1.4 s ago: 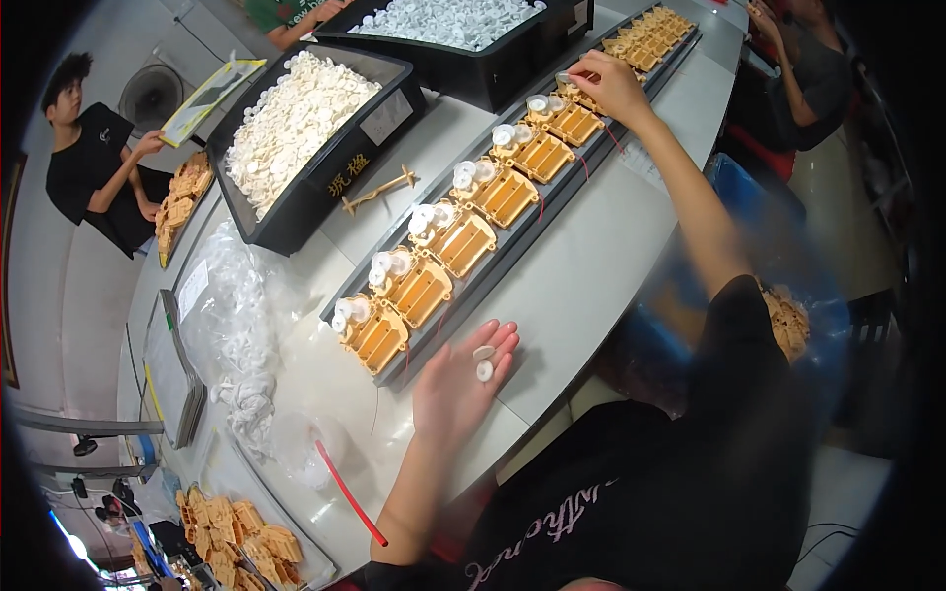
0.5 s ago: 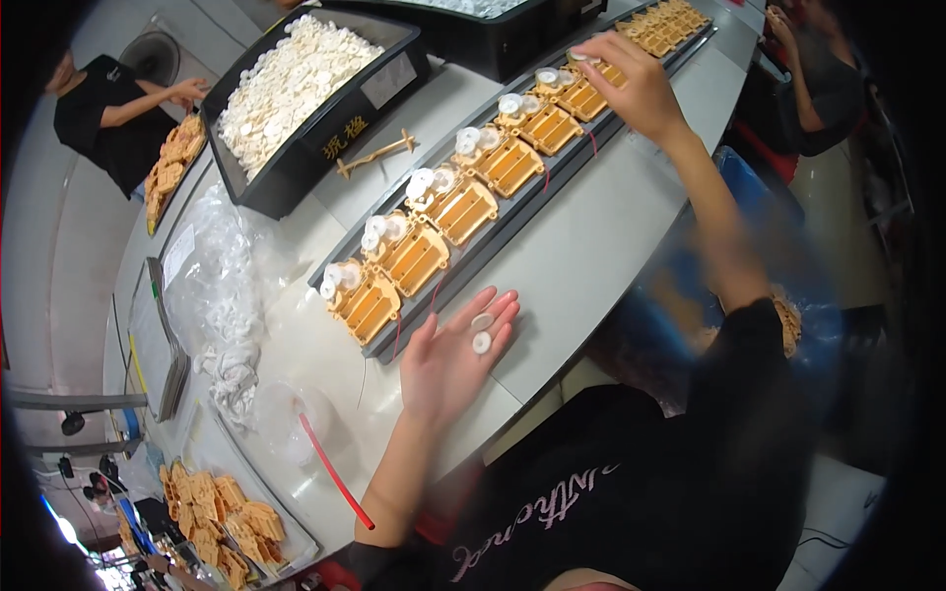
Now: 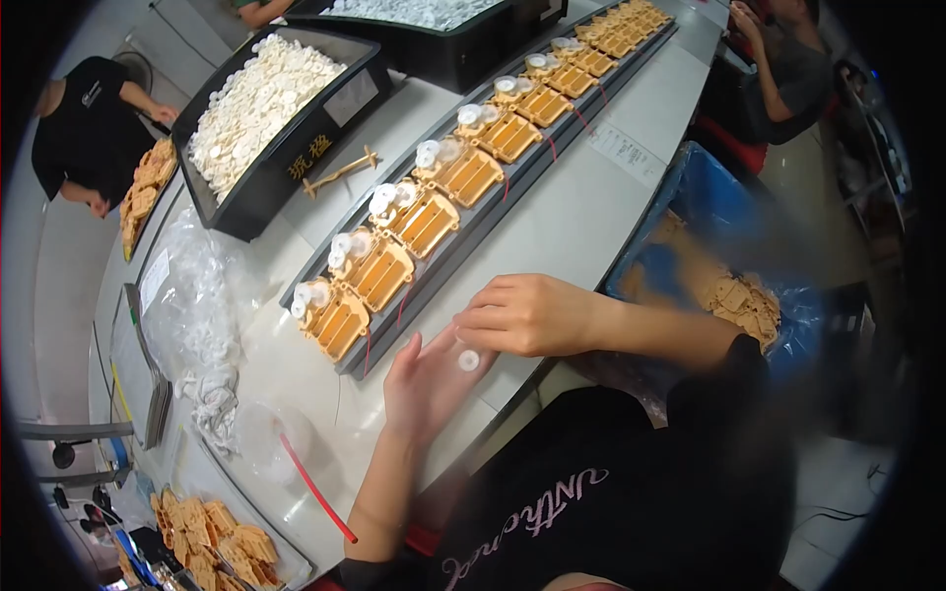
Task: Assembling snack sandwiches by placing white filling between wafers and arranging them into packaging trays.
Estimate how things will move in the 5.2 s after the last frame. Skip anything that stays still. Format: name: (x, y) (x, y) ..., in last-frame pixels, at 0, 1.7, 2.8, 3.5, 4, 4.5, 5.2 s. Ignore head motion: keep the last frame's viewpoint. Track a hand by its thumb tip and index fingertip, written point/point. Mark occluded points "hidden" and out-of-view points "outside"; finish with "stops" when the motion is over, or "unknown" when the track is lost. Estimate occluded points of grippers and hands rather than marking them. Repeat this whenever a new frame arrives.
right hand: (493, 342)/(479, 333) (570, 41)/(570, 38) (570, 41)/(570, 36) (571, 40)/(572, 36) (572, 41)/(572, 37) (571, 39)/(570, 34) (483, 359)/(471, 352)

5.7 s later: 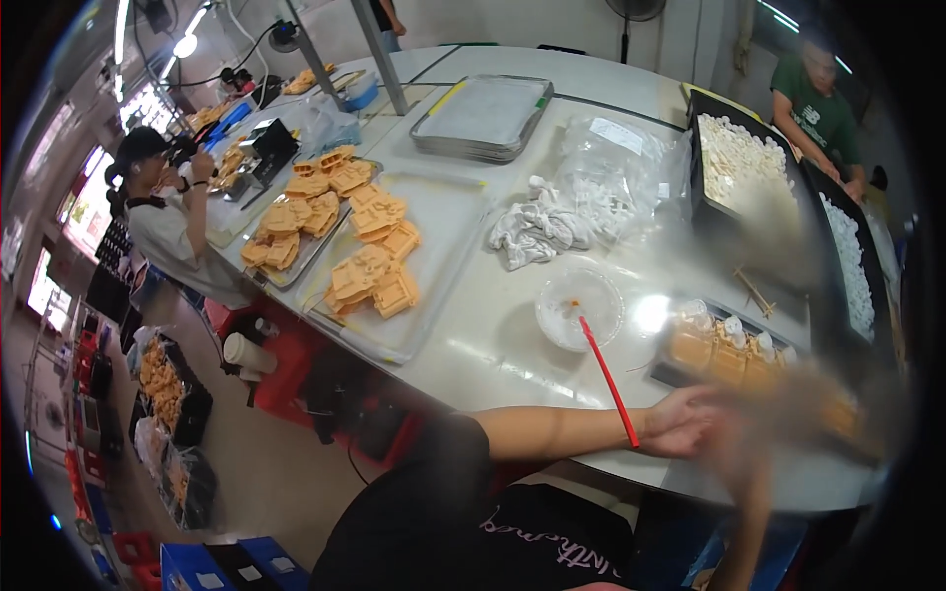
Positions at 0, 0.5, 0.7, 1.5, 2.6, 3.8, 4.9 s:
red-handled brush: (608, 378) (608, 378) (608, 378) (612, 377) (698, 334) (751, 389) (762, 379)
left hand: (717, 387)/(742, 419) (712, 391)/(731, 423) (710, 391)/(729, 422) (717, 394)/(732, 423) (714, 379)/(730, 404) (706, 403)/(714, 411) (708, 400)/(721, 375)
right hand: (717, 442)/(719, 433) (781, 198)/(783, 192) (760, 209)/(762, 200) (586, 374)/(603, 357) (710, 303)/(683, 318) (745, 378)/(744, 373) (760, 361)/(750, 360)

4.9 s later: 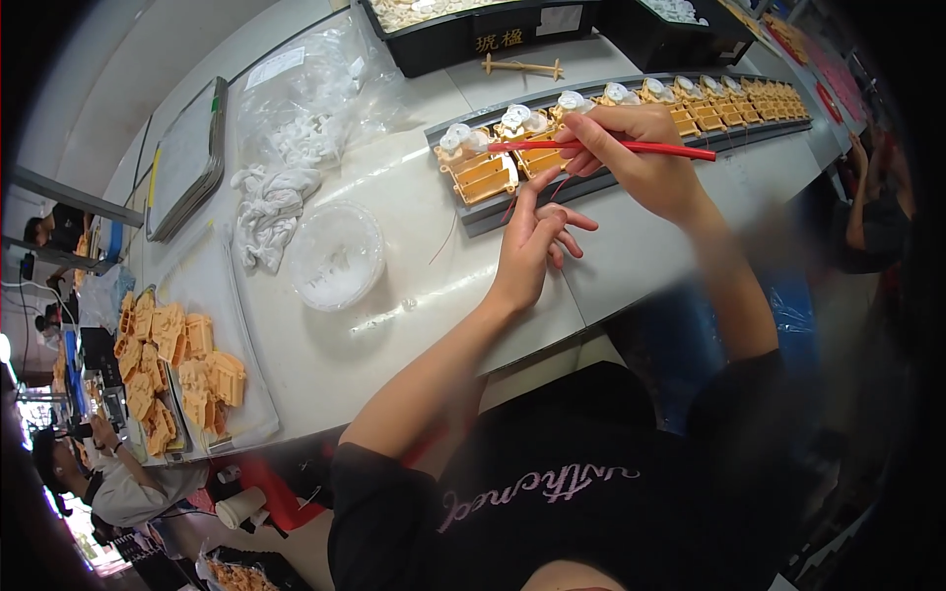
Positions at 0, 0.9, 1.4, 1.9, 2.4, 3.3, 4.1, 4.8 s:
red-handled brush: (594, 145) (655, 139) (664, 138) (638, 186) (644, 189) (687, 160) (703, 172) (718, 146)
right hand: (576, 127)/(567, 134) (665, 105)/(637, 127) (664, 104)/(639, 125) (618, 180)/(615, 170) (629, 183)/(625, 174) (672, 148)/(668, 145) (688, 162)/(682, 159) (732, 123)/(707, 132)

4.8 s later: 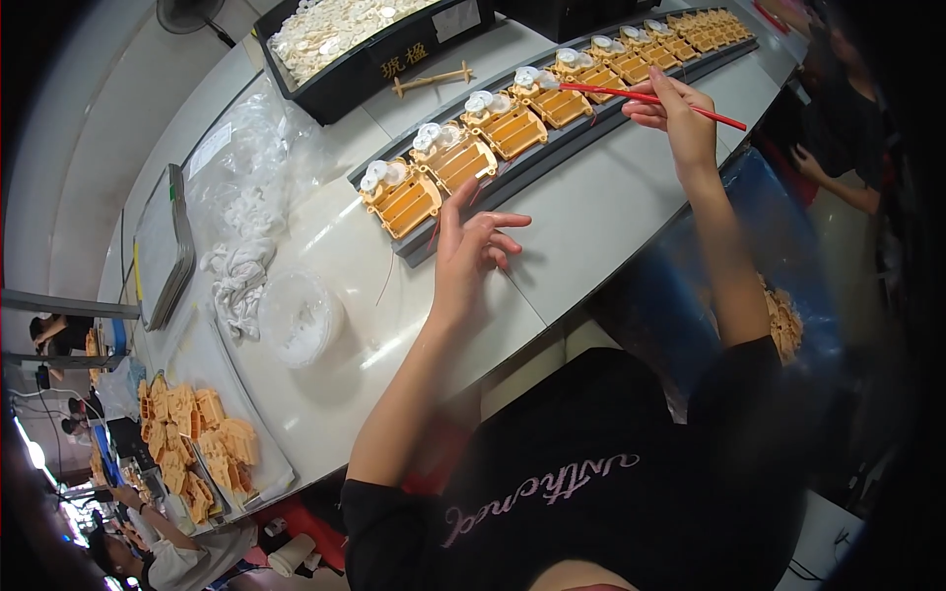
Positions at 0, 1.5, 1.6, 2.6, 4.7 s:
red-handled brush: (647, 98) (670, 98) (667, 97) (670, 80) (701, 73)
right hand: (655, 68)/(633, 85) (671, 78)/(659, 81) (664, 82)/(654, 83) (658, 74)/(649, 71) (691, 67)/(684, 60)

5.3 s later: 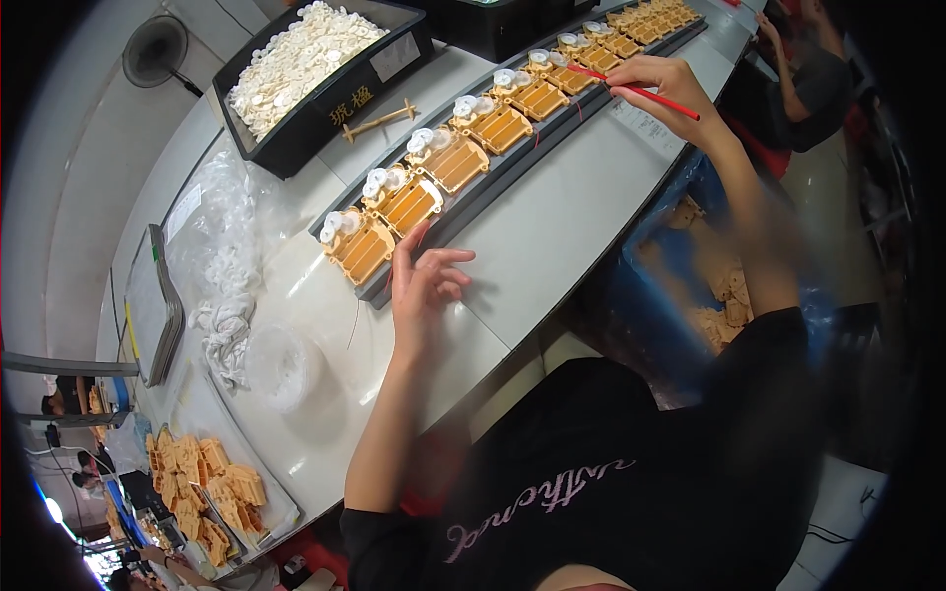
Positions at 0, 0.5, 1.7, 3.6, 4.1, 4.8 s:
red-handled brush: (630, 87) (645, 61) (660, 42) hidden hidden (354, 318)
left hand: (430, 258)/(426, 223) (431, 261)/(425, 226) (425, 262)/(422, 228) (458, 238)/(458, 210) (453, 239)/(456, 204) (456, 227)/(458, 208)
right hand: (622, 91)/(615, 80) (637, 63)/(630, 54) (653, 43)/(648, 34) unknown

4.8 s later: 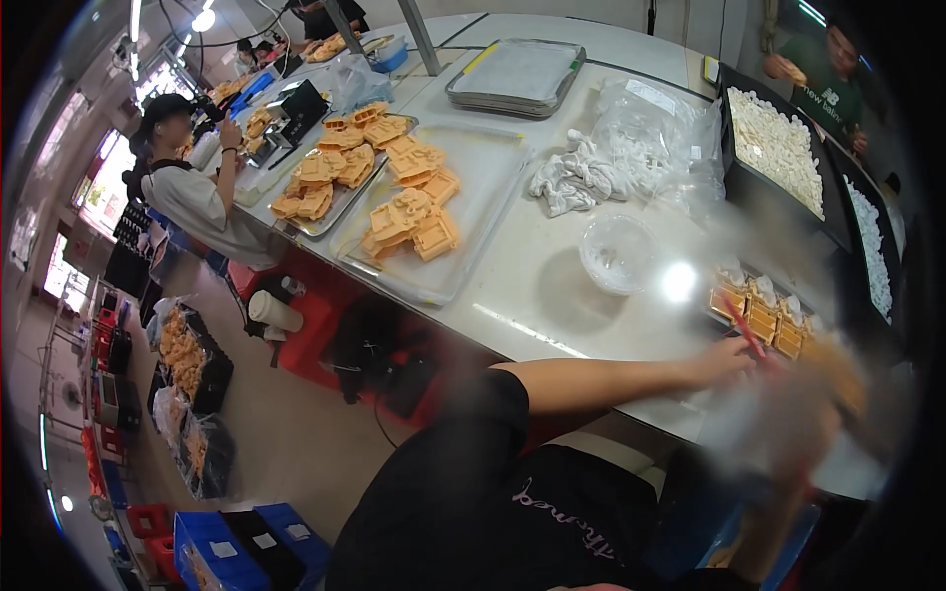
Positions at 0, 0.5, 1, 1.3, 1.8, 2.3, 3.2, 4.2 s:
red-handled brush: (749, 338) (666, 314) (660, 322) (645, 322) stops
left hand: (753, 363)/(758, 356) (764, 389)/(773, 378) (760, 381)/(770, 374) (753, 377)/(762, 370) (762, 369)/(767, 387) (750, 342)/(755, 364) (753, 350)/(749, 370) (753, 350)/(748, 369)
right hand: (767, 397)/(770, 379) (675, 330)/(676, 319) (662, 331)/(657, 315) (657, 327)/(641, 302) (803, 338)/(803, 323) (772, 349)/(770, 341) (750, 342)/(755, 335) (746, 342)/(750, 335)

